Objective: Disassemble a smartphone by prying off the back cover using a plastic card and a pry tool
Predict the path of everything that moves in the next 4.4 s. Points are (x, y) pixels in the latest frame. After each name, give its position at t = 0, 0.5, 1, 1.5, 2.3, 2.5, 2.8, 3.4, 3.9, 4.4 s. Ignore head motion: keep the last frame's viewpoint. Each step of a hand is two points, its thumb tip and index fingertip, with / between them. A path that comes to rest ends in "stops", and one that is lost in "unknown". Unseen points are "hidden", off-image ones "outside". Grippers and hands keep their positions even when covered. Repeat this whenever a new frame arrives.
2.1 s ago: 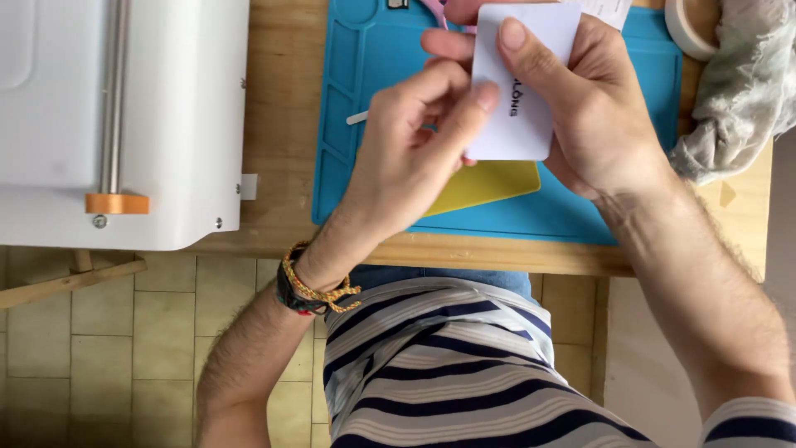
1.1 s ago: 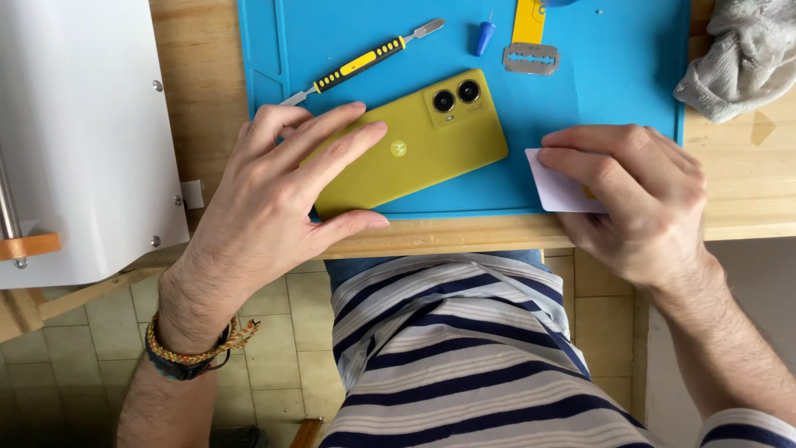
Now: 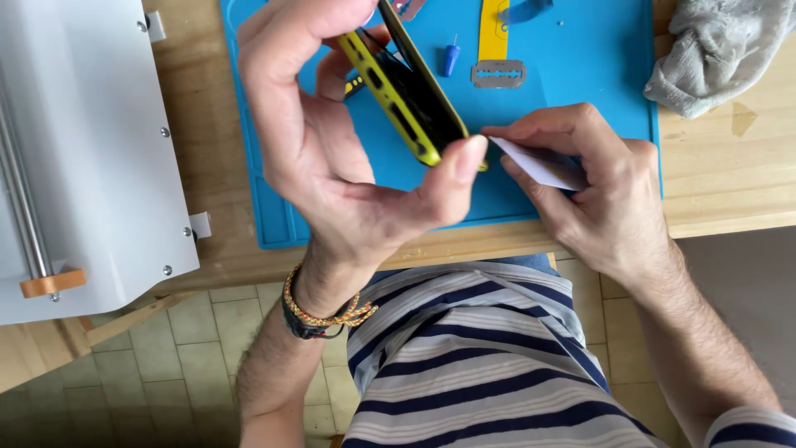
white plastic card: (545, 165) (528, 169) (498, 159) (521, 144) (512, 161) (557, 190) (564, 215) (558, 239) stops
yellow-green smartphone: (404, 85) (374, 93) (366, 94) (375, 122) (355, 170) (399, 169) (417, 171) (430, 178) (437, 178) (427, 171)
left hand: (466, 141)/(342, 13) (351, 55)/(280, 34) (374, 67)/(292, 62) (343, 96)/(270, 109) (319, 210)/(241, 183) (363, 214)/(261, 144) (387, 209)/(307, 151) (450, 223)/(483, 197) (467, 215)/(489, 184) (474, 182)/(487, 173)
right hand: (507, 154)/(519, 132) (500, 144)/(494, 134) (477, 128)/(477, 124) (521, 120)/(519, 128) (456, 186)/(475, 138) (492, 206)/(514, 166) (501, 214)/(526, 174) (530, 222)/(531, 189) (534, 226)/(533, 191) (512, 224)/(526, 188)

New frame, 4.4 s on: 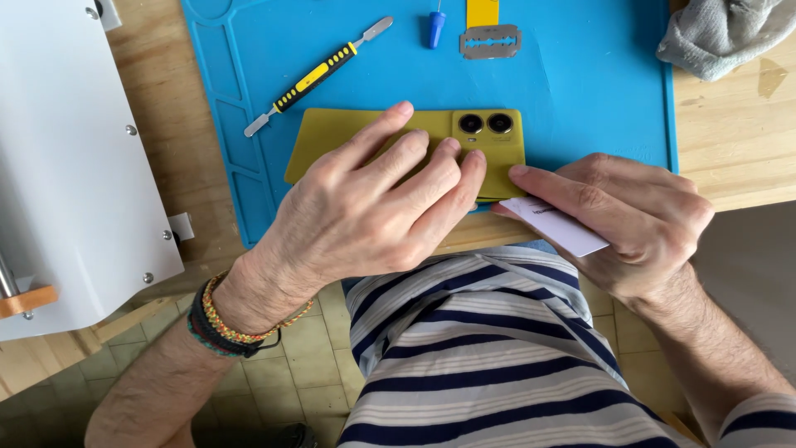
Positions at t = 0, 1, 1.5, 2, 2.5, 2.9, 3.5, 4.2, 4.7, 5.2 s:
white plastic card: (560, 225) (563, 227) (570, 234) (564, 219) (555, 188) (565, 179) (569, 176) (532, 218) stops
yellow-green smartphone: (410, 158) (390, 148) (378, 150) (380, 148) (378, 146) (384, 140) (387, 139) (367, 158) (367, 154) (374, 171)
left hand: (462, 170)/(476, 157) (445, 140)/(450, 159) (423, 154)/(441, 167) (425, 145)/(435, 166) (441, 138)/(432, 164) (421, 132)/(432, 160) (425, 133)/(435, 160) (418, 157)/(415, 191) (424, 154)/(417, 182) (439, 184)/(439, 198)
right hand: (507, 212)/(521, 171) (588, 194)/(548, 192) (560, 249)/(555, 198) (548, 212)/(546, 185) (537, 165)/(532, 163) (540, 151)/(531, 150) (542, 158)/(533, 155) (558, 192)/(512, 189) (530, 183)/(513, 182) (535, 190)/(516, 179)

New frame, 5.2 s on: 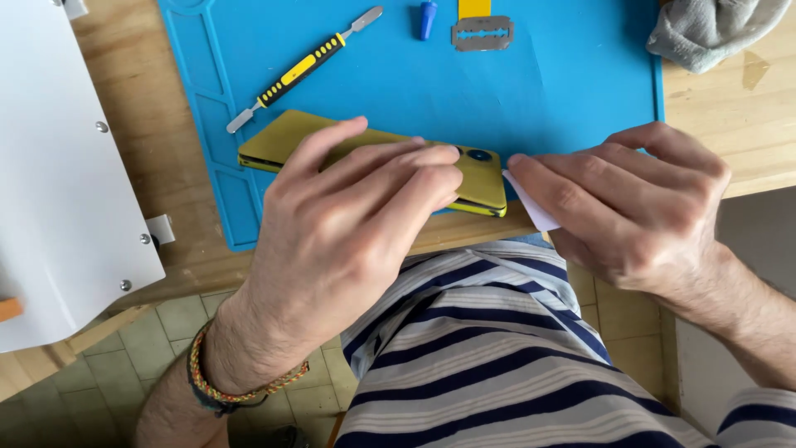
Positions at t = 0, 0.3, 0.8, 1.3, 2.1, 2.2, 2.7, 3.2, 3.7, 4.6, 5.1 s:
white plastic card: (536, 205) (527, 234) (518, 238) (524, 239) (524, 188) (523, 191) (518, 208) (515, 216) (532, 201) (514, 217) (508, 224)
yellow-green smartphone: (377, 162) (378, 183) (372, 185) (383, 197) (362, 176) (363, 172) (366, 170) (366, 166) (351, 155) stops
left hand: (445, 175)/(445, 189) (433, 213)/(440, 216) (424, 247)/(427, 226) (436, 240)/(384, 147) (417, 224)/(360, 129) (419, 238)/(377, 122) (471, 243)/(457, 150) (463, 247)/(460, 167) (472, 201)/(439, 180) (477, 197)/(442, 171) (477, 197)/(449, 166)
right hand: (541, 180)/(520, 169) (513, 189)/(497, 191) (504, 246)/(487, 200) (518, 222)/(498, 201) (510, 198)/(485, 144) (505, 198)/(479, 158) (505, 190)/(477, 178) (510, 202)/(490, 194) (534, 170)/(519, 178) (517, 201)/(499, 182) (512, 195)/(485, 172)

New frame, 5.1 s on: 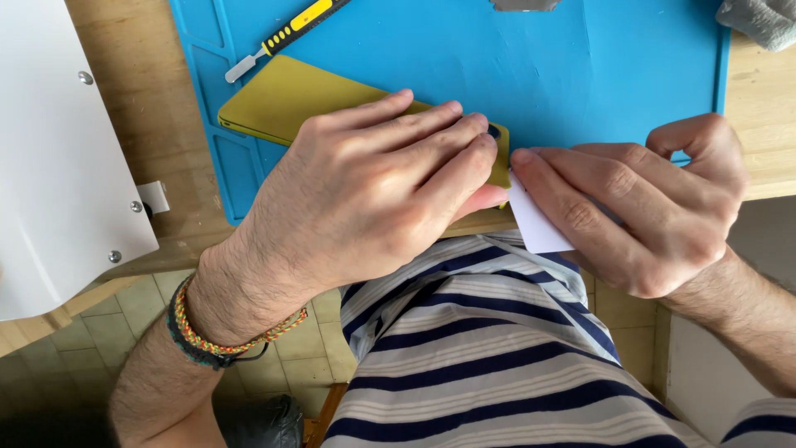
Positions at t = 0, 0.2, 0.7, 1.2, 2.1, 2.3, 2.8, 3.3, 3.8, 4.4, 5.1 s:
white plastic card: (542, 219) (544, 219) (562, 206) (560, 211) (540, 213) (539, 213) (536, 229) (546, 217) (548, 214) (573, 188) (570, 178)
yellow-green smartphone: (368, 131) (367, 132) (369, 130) (372, 128) (365, 134) (364, 137) (372, 158) (382, 170) (376, 167) (398, 142) (391, 149)
left hand: (508, 186)/(480, 148) (509, 183)/(475, 151) (524, 164)/(446, 175) (527, 167)/(442, 175) (515, 179)/(455, 166) (517, 178)/(450, 173) (497, 243)/(481, 171) (482, 267)/(466, 146) (481, 220)/(462, 116) (501, 198)/(515, 74) (486, 197)/(495, 68)
right hand: (552, 186)/(519, 157) (555, 186)/(525, 159) (560, 240)/(544, 155) (557, 232)/(527, 152) (534, 191)/(524, 159) (529, 196)/(526, 162) (547, 190)/(518, 168) (505, 238)/(522, 142) (514, 216)/(539, 174) (526, 162)/(526, 184) (528, 161)/(522, 187)

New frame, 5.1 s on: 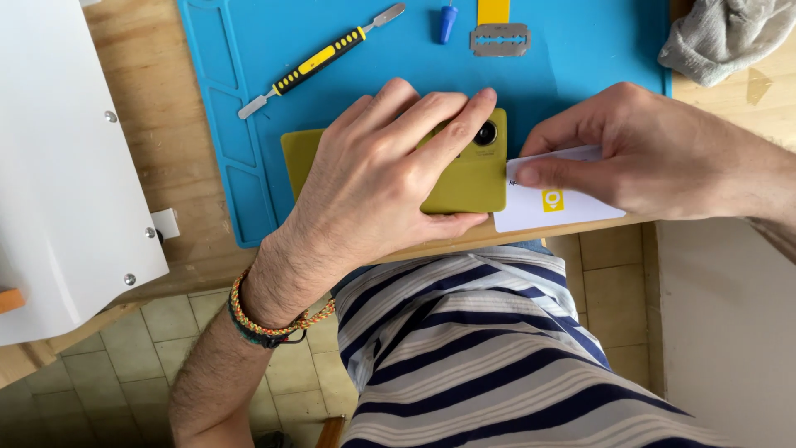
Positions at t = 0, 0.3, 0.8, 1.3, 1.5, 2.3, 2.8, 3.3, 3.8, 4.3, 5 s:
white plastic card: (556, 190) (553, 189) (552, 189) (552, 188) (555, 186) (553, 188) (558, 195) (558, 196) (564, 188) (573, 189) (603, 131)
yellow-green smartphone: (396, 168) (391, 170) (391, 175) (391, 176) (395, 176) (391, 180) (391, 181) (387, 180) (386, 184) (391, 185) (370, 177)
left hand: (482, 210)/(486, 96) (486, 211)/(485, 100) (485, 210)/(482, 107) (485, 209)/(480, 111) (483, 207)/(475, 107) (484, 213)/(477, 120) (483, 226)/(478, 130) (473, 228)/(476, 135) (464, 221)/(474, 137) (480, 223)/(483, 129) (464, 214)/(453, 105)
right hand: (518, 177)/(513, 200) (507, 168)/(509, 195) (507, 168)/(507, 191) (510, 166)/(510, 185) (516, 161)/(515, 182) (510, 168)/(509, 188) (516, 177)/(508, 193) (520, 180)/(509, 192) (526, 185)/(511, 184) (516, 181)/(507, 187) (560, 97)/(561, 80)

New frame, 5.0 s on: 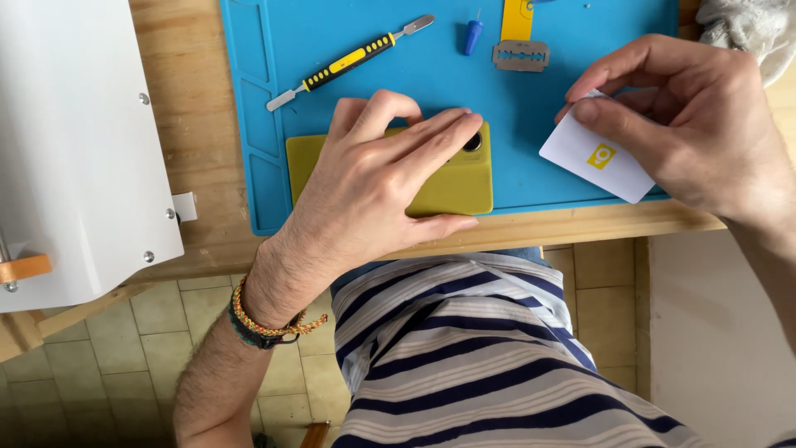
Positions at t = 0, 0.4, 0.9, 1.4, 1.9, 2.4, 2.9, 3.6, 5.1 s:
white plastic card: (609, 147) (624, 110) (644, 88) (636, 89) (635, 75) stops
yellow-green smartphone: (389, 174) (393, 170) (394, 176) (398, 181) (407, 172) (399, 149) (399, 166) (399, 173) (407, 166)
left hand: (475, 217)/(474, 112) (404, 233)/(409, 109) (370, 219)/(353, 151) (333, 248)/(345, 192) (340, 210)/(352, 174) (318, 181)/(322, 168) (338, 197)/(319, 201) (340, 194)/(308, 201) (428, 173)/(436, 134)
right hand: (572, 113)/(574, 97) (599, 82)/(628, 21) (597, 99)/(652, 9) (606, 101)/(630, 32) (474, 215)/(512, 109) (447, 153)/(444, 148) (470, 143)/(476, 167) (458, 174)/(479, 182) (499, 169)/(498, 181)

